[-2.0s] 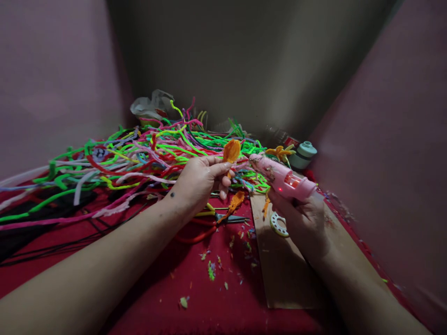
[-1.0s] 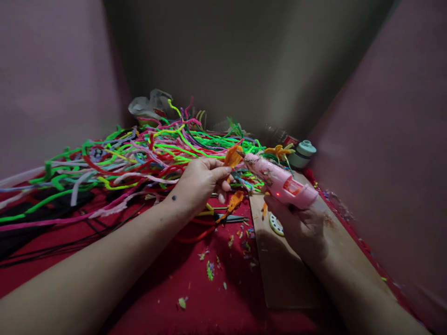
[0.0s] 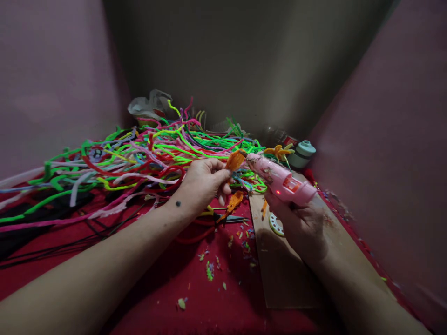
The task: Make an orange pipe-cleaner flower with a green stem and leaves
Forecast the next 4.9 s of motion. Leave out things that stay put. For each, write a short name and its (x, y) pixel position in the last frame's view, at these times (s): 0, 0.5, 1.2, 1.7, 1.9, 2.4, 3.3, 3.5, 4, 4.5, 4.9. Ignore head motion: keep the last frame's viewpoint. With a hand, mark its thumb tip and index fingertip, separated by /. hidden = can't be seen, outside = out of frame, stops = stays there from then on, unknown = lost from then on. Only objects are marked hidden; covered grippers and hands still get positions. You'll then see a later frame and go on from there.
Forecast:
right hand: (267, 193)/(262, 163) (268, 194)/(267, 167) (266, 197)/(262, 169) (267, 195)/(262, 167) (266, 198)/(260, 170) (266, 195)/(262, 166) (264, 200)/(259, 172) (261, 200)/(255, 171) (261, 201)/(255, 172) (265, 200)/(261, 171) (262, 201)/(255, 172)

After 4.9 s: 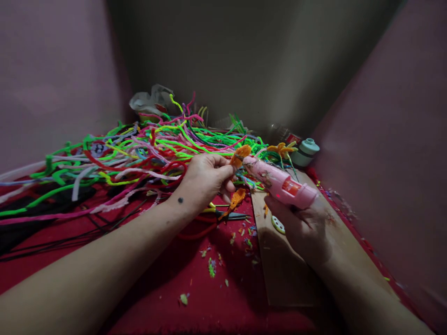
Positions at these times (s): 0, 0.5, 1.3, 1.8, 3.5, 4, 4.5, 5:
pink hot glue gun: (285, 185) (282, 186) (281, 186) (280, 186) (294, 182) (358, 213) (341, 228) (352, 238)
right hand: (266, 198)/(259, 168) (264, 200)/(259, 169) (264, 199)/(256, 170) (265, 199)/(254, 171) (273, 193)/(266, 164) (354, 223)/(349, 210) (349, 239)/(346, 221) (239, 193)/(244, 199)

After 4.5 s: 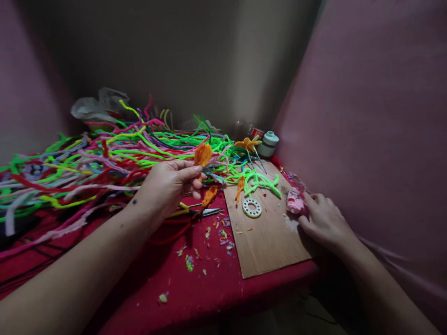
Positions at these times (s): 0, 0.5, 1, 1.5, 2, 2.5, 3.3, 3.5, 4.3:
pink hot glue gun: (298, 203) (304, 209) stops
orange pipe-cleaner petal: (203, 154) (200, 154) (199, 155) (208, 161) (208, 160) (207, 154) (222, 162) (220, 164) (221, 166)
orange pipe-cleaner petal: (210, 195) (211, 194) (221, 172) (225, 168) (225, 163) (226, 162) (228, 164) (230, 161) (227, 165)
left hand: (205, 171)/(202, 173) (203, 170)/(200, 173) (203, 170)/(201, 171) (210, 176)/(206, 177) (212, 175)/(200, 174) (211, 172)/(205, 168) (221, 177)/(219, 173) (224, 182)/(218, 180) (227, 183)/(219, 180)
right hand: (302, 211)/(300, 197) (209, 191)/(216, 195) (221, 174)/(224, 175) (232, 176)/(227, 175) (228, 177)/(235, 172) (229, 180)/(236, 172) (226, 178)/(226, 168) (226, 176)/(231, 166) (217, 180)/(220, 165)

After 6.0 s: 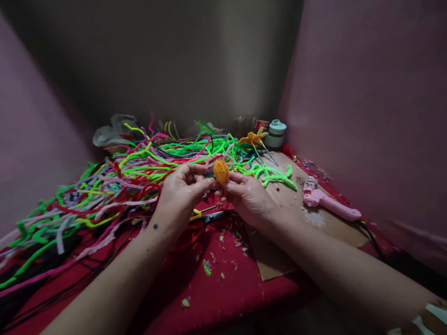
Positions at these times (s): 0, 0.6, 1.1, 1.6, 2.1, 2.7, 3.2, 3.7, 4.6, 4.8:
orange pipe-cleaner petal: (221, 171) (213, 183) (211, 188) (209, 188) (211, 185) (216, 177) (216, 178) (211, 178) (215, 185) (217, 184)
orange pipe-cleaner petal: (223, 171) (216, 182) (214, 187) (212, 187) (213, 184) (218, 175) (219, 176) (213, 176) (217, 184) (219, 183)
left hand: (219, 181)/(209, 174) (210, 176)/(212, 173) (209, 181)/(212, 176) (205, 185)/(206, 177) (200, 171)/(210, 171) (155, 143)/(152, 164) (212, 174)/(210, 170) (204, 172)/(202, 170) (209, 181)/(209, 178) (211, 183)/(212, 181)
right hand: (221, 186)/(215, 176) (219, 197)/(210, 189) (216, 201)/(206, 191) (215, 193)/(205, 188) (217, 196)/(208, 182) (225, 186)/(222, 156) (228, 185)/(222, 158) (222, 181)/(223, 180) (221, 190)/(214, 193) (223, 189)/(216, 192)

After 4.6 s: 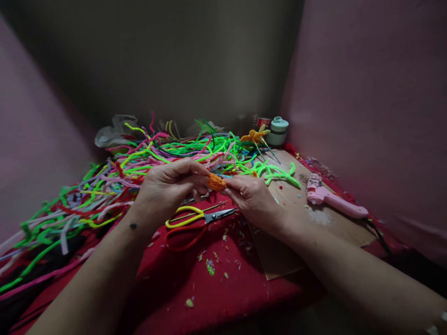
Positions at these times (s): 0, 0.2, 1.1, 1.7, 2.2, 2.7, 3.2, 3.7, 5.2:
orange pipe-cleaner petal: (217, 183) (219, 182) (220, 182) (223, 184) (223, 185) (222, 188) (224, 176) (235, 174) (218, 195)
orange pipe-cleaner petal: (219, 182) (221, 181) (222, 181) (225, 183) (225, 183) (224, 187) (226, 176) (237, 174) (220, 193)
left hand: (211, 180)/(210, 177) (213, 181)/(214, 179) (216, 184)/(212, 171) (218, 188)/(216, 181) (217, 190)/(216, 184) (218, 188)/(213, 181) (200, 165)/(193, 160) (207, 169)/(205, 174) (212, 174)/(204, 192)
right hand: (223, 189)/(216, 192) (225, 187)/(218, 191) (230, 186)/(227, 194) (232, 185)/(229, 192) (232, 186)/(231, 197) (230, 193)/(226, 201) (227, 191)/(232, 202) (245, 189)/(237, 197) (236, 192)/(221, 182)

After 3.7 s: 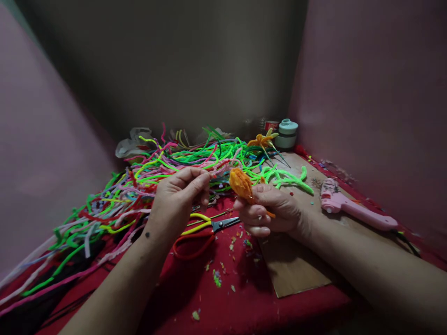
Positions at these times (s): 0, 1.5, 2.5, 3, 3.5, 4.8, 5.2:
orange pipe-cleaner petal: (240, 183) (223, 204) (228, 192) (231, 191) (231, 189) (243, 166) (244, 165)
orange pipe-cleaner petal: (242, 182) (225, 203) (230, 191) (233, 190) (233, 187) (244, 165) (245, 164)
thin green stem wire: (211, 217) (211, 217) (211, 217) (211, 217) (211, 217) (211, 217) (223, 213)
left hand: (211, 178)/(210, 183) (217, 182)/(209, 201) (226, 199)/(223, 189) (226, 194)/(225, 190) (226, 191)/(228, 185) (212, 191)/(211, 193) (221, 211)/(220, 219)
right hand: (249, 198)/(241, 207) (241, 201)/(226, 191) (242, 192)/(233, 184) (242, 191)/(233, 186) (240, 193)/(232, 197) (245, 175)/(243, 185) (246, 175)/(242, 179)

